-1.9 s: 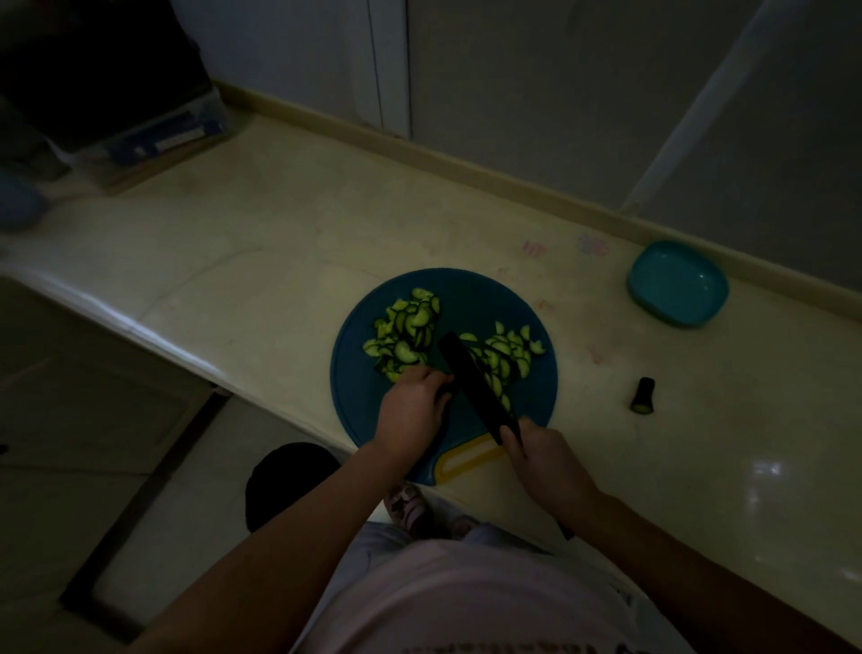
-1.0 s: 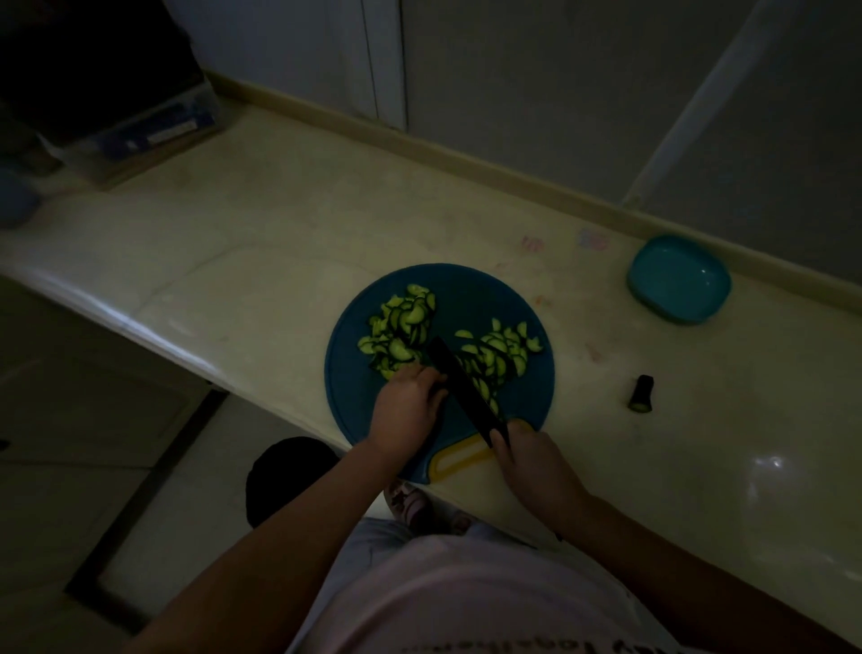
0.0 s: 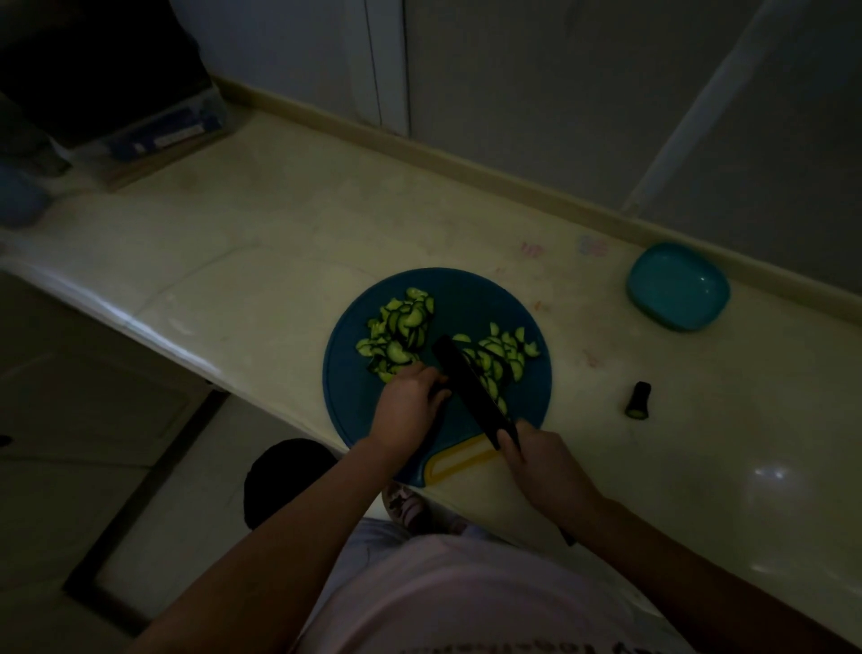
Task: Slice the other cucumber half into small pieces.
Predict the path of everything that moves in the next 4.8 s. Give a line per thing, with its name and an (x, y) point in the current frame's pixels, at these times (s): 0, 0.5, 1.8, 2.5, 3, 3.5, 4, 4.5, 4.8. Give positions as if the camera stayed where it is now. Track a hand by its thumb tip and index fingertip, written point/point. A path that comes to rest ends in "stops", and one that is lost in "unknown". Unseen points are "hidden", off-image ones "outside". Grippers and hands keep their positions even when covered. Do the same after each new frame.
left hand: (442, 390)/(438, 383) (441, 391)/(439, 381) (439, 396)/(439, 383) (439, 392)/(433, 386) (437, 397)/(436, 385) (436, 401)/(432, 393) stops
right hand: (500, 425)/(508, 440) (490, 425)/(500, 437) (493, 429)/(502, 442) (497, 434)/(505, 451) (492, 431)/(502, 446) (496, 436)/(504, 450) (493, 437)/(500, 449) (496, 438)/(504, 455) (501, 444)/(505, 450)

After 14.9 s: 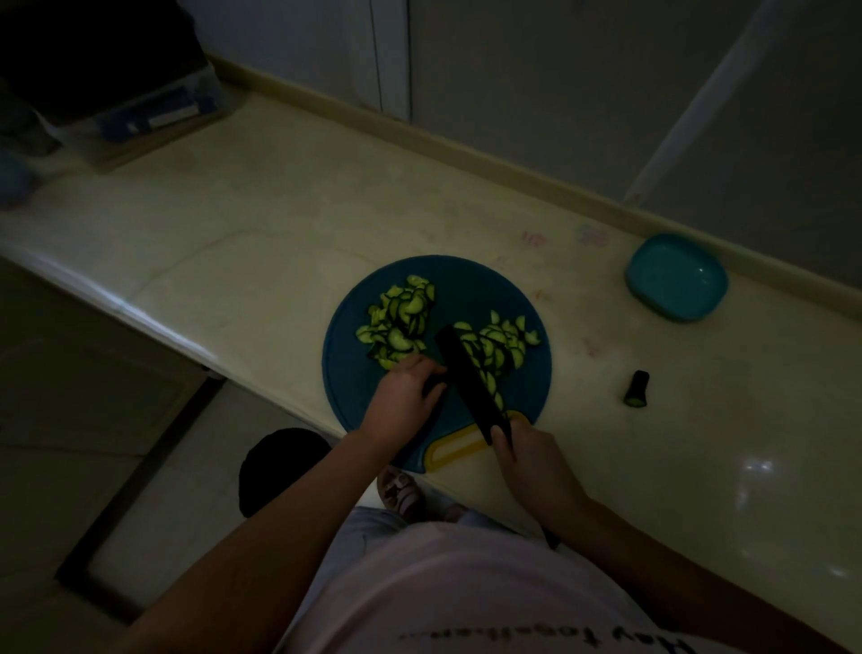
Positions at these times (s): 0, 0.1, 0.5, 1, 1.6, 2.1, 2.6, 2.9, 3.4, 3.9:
right hand: (494, 423)/(502, 444) (495, 423)/(502, 443) (488, 423)/(499, 450) (492, 418)/(499, 437) (489, 423)/(500, 451) (492, 419)/(498, 437) (487, 422)/(499, 451) (476, 422)/(483, 435) (485, 424)/(493, 446) (476, 422)/(483, 434)

